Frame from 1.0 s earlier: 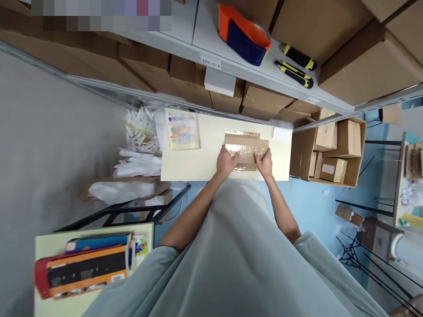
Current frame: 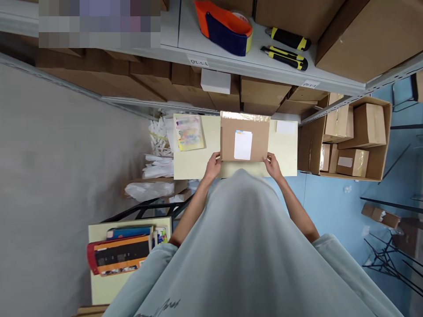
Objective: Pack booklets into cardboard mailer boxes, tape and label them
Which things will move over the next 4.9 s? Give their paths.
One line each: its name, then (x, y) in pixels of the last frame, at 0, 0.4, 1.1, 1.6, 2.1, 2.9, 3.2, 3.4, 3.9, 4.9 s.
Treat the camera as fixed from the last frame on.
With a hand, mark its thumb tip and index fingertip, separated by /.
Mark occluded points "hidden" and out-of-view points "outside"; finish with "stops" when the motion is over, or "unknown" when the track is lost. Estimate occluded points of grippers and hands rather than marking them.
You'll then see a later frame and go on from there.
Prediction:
small cardboard box with white label: (245, 139) (243, 145) (242, 149) (242, 148) (241, 147) (247, 152) (247, 152) (247, 152) (247, 152) (243, 149)
colorful booklet in clear plastic sleeve: (189, 132) (189, 132) (189, 132) (189, 132) (189, 132) (190, 132) (191, 133) (187, 130) (177, 129) (251, 146)
left hand: (222, 160)/(224, 153) (221, 148)/(219, 139) (223, 152)/(218, 147) (220, 153)/(211, 140) (221, 153)/(219, 147) (171, 140)/(166, 140) (169, 138)/(169, 138) (174, 138)/(177, 138) (177, 137)/(174, 136) (237, 148)/(243, 144)
right hand: (262, 155)/(263, 154) (263, 142)/(266, 142) (266, 150)/(265, 150) (264, 153)/(270, 144) (268, 152)/(267, 150) (180, 142)/(189, 133) (186, 138)/(197, 131) (184, 141)/(193, 134) (181, 134)/(183, 131) (275, 153)/(273, 150)

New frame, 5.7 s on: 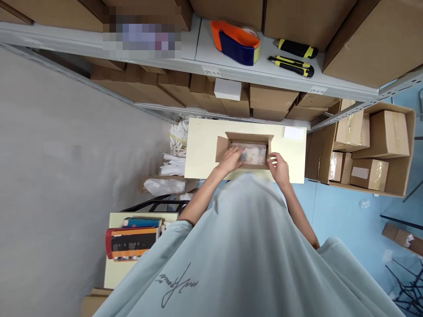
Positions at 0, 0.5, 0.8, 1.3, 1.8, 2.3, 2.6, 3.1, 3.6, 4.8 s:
orange and blue tape dispenser: (236, 43) (236, 43) (236, 43) (236, 43) (236, 43) (236, 43) (229, 33) (231, 39) (222, 129) (234, 158)
small cardboard box with white label: (247, 152) (248, 152) (247, 150) (246, 153) (245, 151) (232, 149) (187, 160) stops
colorful booklet in clear plastic sleeve: (251, 154) (238, 151) (238, 151) hidden hidden hidden hidden hidden hidden hidden
left hand: (242, 163)/(244, 148) (241, 170)/(236, 152) (235, 153)/(227, 133) (231, 152)/(233, 149) (230, 150)/(231, 145) (225, 142)/(228, 138) (222, 59)/(228, 55) (209, 96)/(213, 92) (201, 151)/(203, 149) (203, 149)/(207, 152)
right hand: (269, 160)/(268, 155) (259, 169)/(260, 156) (264, 157)/(274, 139) (266, 154)/(265, 152) (266, 153)/(264, 150) (260, 140)/(258, 139) (233, 45)/(235, 38) (223, 59)/(227, 52) (194, 148)/(203, 136) (228, 173)/(236, 170)

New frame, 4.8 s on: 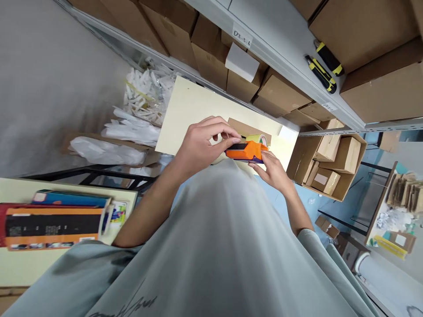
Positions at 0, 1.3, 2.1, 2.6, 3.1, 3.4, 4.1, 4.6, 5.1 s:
orange and blue tape dispenser: (247, 151) (255, 140) (256, 142) (254, 143) (283, 155) (275, 155) (274, 158) (265, 152) (284, 57)
small cardboard box with white label: (248, 134) (248, 134) (248, 134) (250, 140) (254, 142) (253, 143) (247, 143) (239, 142) (235, 144)
left hand: (240, 137)/(239, 140) (208, 125)/(207, 125) (223, 129)/(219, 126) (232, 133)/(228, 132) (238, 132)/(228, 135) (237, 133)/(227, 135) (228, 133)/(224, 132) (216, 133)/(215, 132) (270, 77)/(281, 60)
right hand: (247, 166)/(250, 163) (257, 142)/(263, 143) (262, 143)/(265, 145) (259, 145)/(267, 145) (288, 154)/(295, 156) (278, 157)/(282, 157) (278, 163)/(280, 162) (269, 159)/(267, 157) (291, 74)/(295, 73)

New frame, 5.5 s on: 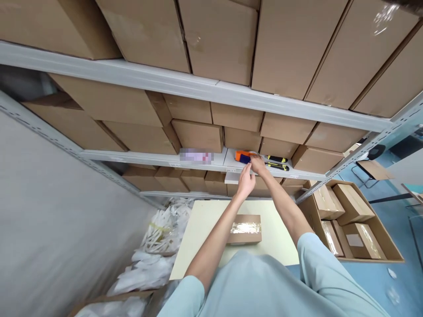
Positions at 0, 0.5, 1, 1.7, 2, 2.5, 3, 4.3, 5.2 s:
orange and blue tape dispenser: (243, 157) (247, 156) (247, 156) (247, 156) (247, 156) (247, 158) (259, 210) (285, 255) (272, 240)
small cardboard box with white label: (245, 229) (244, 225) (243, 226) (235, 222) (231, 226) (236, 231) stops
left hand: (252, 175)/(252, 163) (232, 227)/(225, 222) unknown
right hand: (252, 162)/(250, 156) (258, 229)/(264, 226) (257, 227)/(262, 224) (253, 244)/(251, 244) (258, 212)/(259, 207) (249, 164)/(251, 158) (262, 222)/(258, 218) (291, 266)/(292, 261) (273, 249)/(273, 241)

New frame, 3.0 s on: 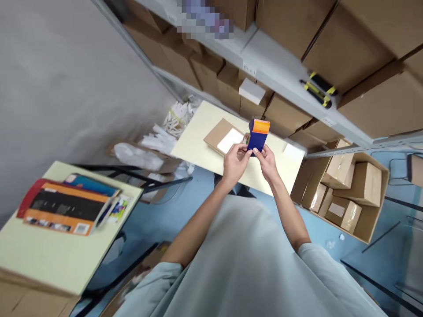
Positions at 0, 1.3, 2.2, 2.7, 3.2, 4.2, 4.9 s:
orange and blue tape dispenser: (258, 137) (263, 189) (258, 173) (259, 174) (245, 180) (273, 162) (248, 174)
small cardboard box with white label: (224, 139) (224, 139) (224, 139) (232, 141) (239, 143) (247, 148) (247, 155)
left hand: (249, 149)/(248, 146) (238, 187)/(238, 188) (229, 157)/(227, 160) unknown
right hand: (254, 147)/(253, 143) (263, 199)/(266, 196) (255, 179)/(259, 174) (253, 179)/(258, 174) (245, 187)/(247, 183) (275, 164)/(273, 169) (250, 183)/(248, 178)

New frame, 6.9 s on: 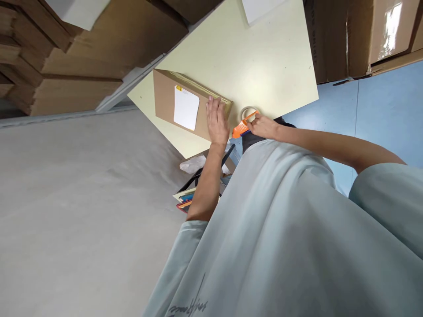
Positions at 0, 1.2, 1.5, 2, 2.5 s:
orange and blue tape dispenser: (245, 124) (227, 61) outside hidden hidden
small cardboard box with white label: (190, 106) (172, 113) (114, 133) (105, 160) (111, 138)
left hand: (224, 106)/(220, 100) (215, 111)/(224, 101) (164, 84)/(137, 54) unknown
right hand: (256, 126)/(248, 122) (217, 69)/(224, 69) outside unknown

